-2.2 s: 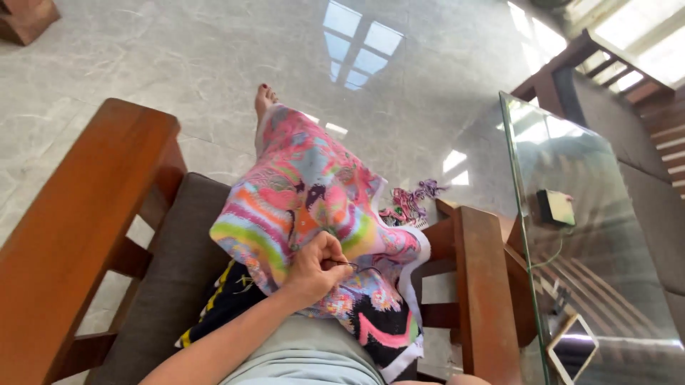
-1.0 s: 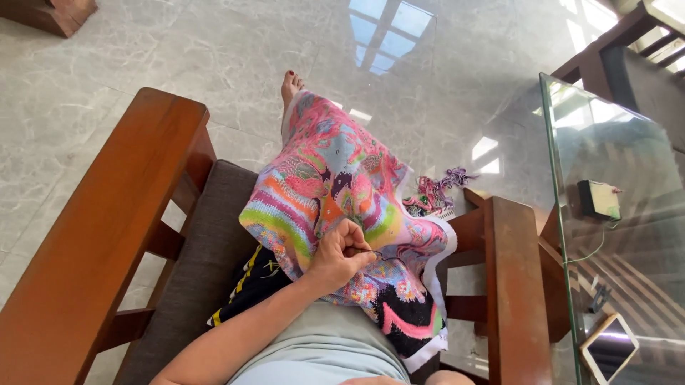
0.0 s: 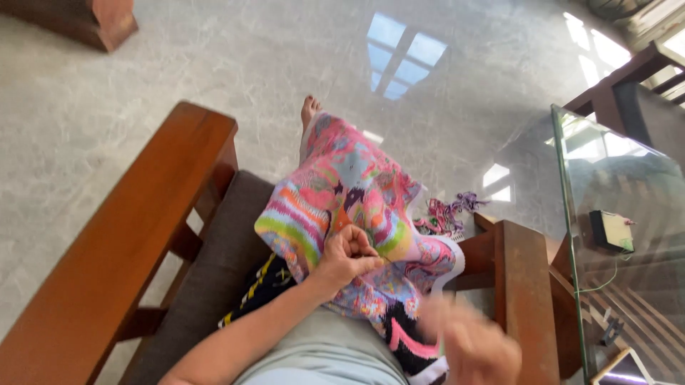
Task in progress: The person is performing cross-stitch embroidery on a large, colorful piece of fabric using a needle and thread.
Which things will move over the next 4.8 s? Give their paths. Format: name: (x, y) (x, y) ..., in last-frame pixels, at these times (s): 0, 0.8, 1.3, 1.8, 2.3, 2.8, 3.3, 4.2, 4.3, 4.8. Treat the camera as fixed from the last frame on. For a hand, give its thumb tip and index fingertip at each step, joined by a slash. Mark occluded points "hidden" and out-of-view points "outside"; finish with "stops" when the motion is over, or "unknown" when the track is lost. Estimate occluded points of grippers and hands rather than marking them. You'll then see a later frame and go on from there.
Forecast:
colorful cross-stitch fabric: (353, 212) (353, 212) (353, 212) (353, 212) (352, 214) (349, 226) stops
needle with dark thread: (382, 259) (377, 261) (411, 272) (365, 277) (352, 284) (412, 316) (452, 334) (380, 293) stops
left hand: (382, 262)/(366, 247) (384, 272)/(379, 251) (375, 264)/(376, 251) (285, 241)/(239, 225) (346, 235)/(351, 224) (361, 303)/(375, 285) (372, 297)/(373, 292) (373, 288)/(377, 270) (373, 288)/(379, 273) (372, 291)/(373, 262)
right hand: (447, 304)/(431, 305) (382, 278)/(377, 269) (434, 273)/(431, 262) (390, 289)/(384, 282) (363, 291)/(355, 289) (431, 320)/(427, 314) (490, 339)/(488, 331) (389, 298)/(385, 291) stops

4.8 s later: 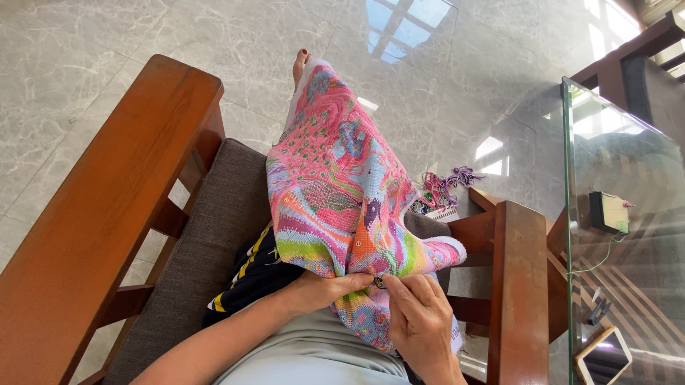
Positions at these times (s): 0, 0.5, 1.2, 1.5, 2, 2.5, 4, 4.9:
needle with dark thread: (381, 280) (379, 282) (384, 283) (403, 272) (442, 248) (382, 278) stops
left hand: (373, 276)/(373, 245) (372, 276)/(378, 256) (381, 291)/(383, 255) (374, 289)/(371, 275) (377, 288)/(381, 270) (373, 281)/(378, 260) (374, 279)/(374, 248) (373, 279)/(378, 266)
right hand: (396, 286)/(385, 278) (389, 281)/(383, 280) (393, 287)/(391, 274) (378, 283)/(372, 275) (506, 241)/(502, 237) (395, 287)/(391, 279) (395, 285)/(384, 279) (385, 278)/(380, 278)

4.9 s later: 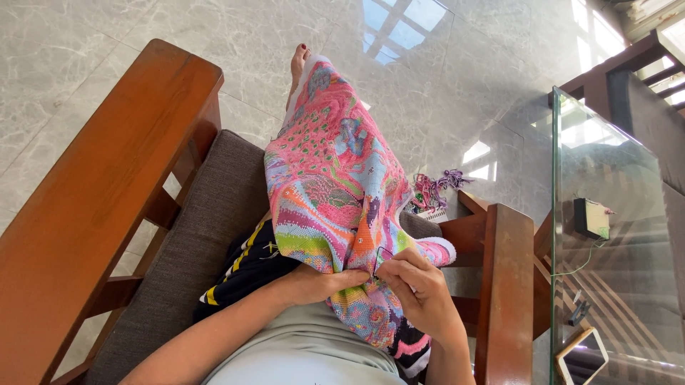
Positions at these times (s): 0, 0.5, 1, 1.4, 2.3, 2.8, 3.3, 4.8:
left hand: (372, 273)/(376, 261) (370, 275)/(378, 257) (370, 279)/(378, 258) (370, 278)/(378, 263) (374, 284)/(381, 262) (374, 290)/(377, 276) (376, 285)/(382, 257) (373, 279)/(375, 260)
right hand: (384, 273)/(379, 273) (382, 273)/(378, 274) (387, 275)/(378, 275) (388, 274)/(378, 275) (387, 275)/(379, 276) (376, 284)/(370, 278) (459, 362)/(460, 368) (390, 288)/(382, 279)

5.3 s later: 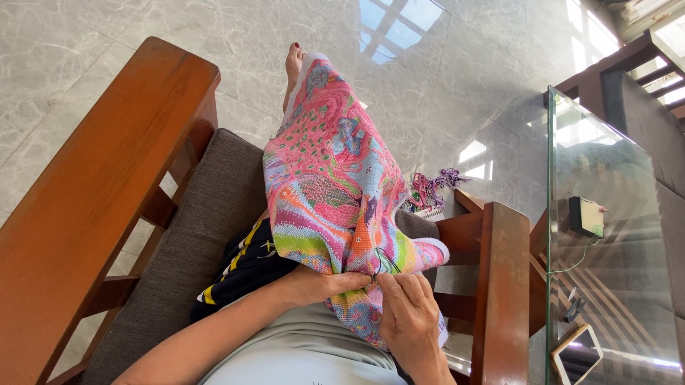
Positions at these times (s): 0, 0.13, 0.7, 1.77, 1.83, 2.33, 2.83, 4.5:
needle with dark thread: (376, 277) (375, 277) (375, 279) (390, 350) (389, 344) (382, 281) (381, 280) hidden
left hand: (370, 276)/(372, 252) (370, 277)/(374, 255) (374, 280)/(376, 266) (372, 282)/(382, 255) (365, 277)/(382, 252) (378, 287)/(383, 269) (376, 283)/(379, 256) (379, 299)/(375, 270)
right hand: (389, 285)/(380, 277) (386, 282)/(381, 276) (381, 279)/(381, 274) (435, 360)/(446, 366) (432, 371)/(438, 376) (389, 292)/(390, 279) (392, 288)/(387, 278) unknown

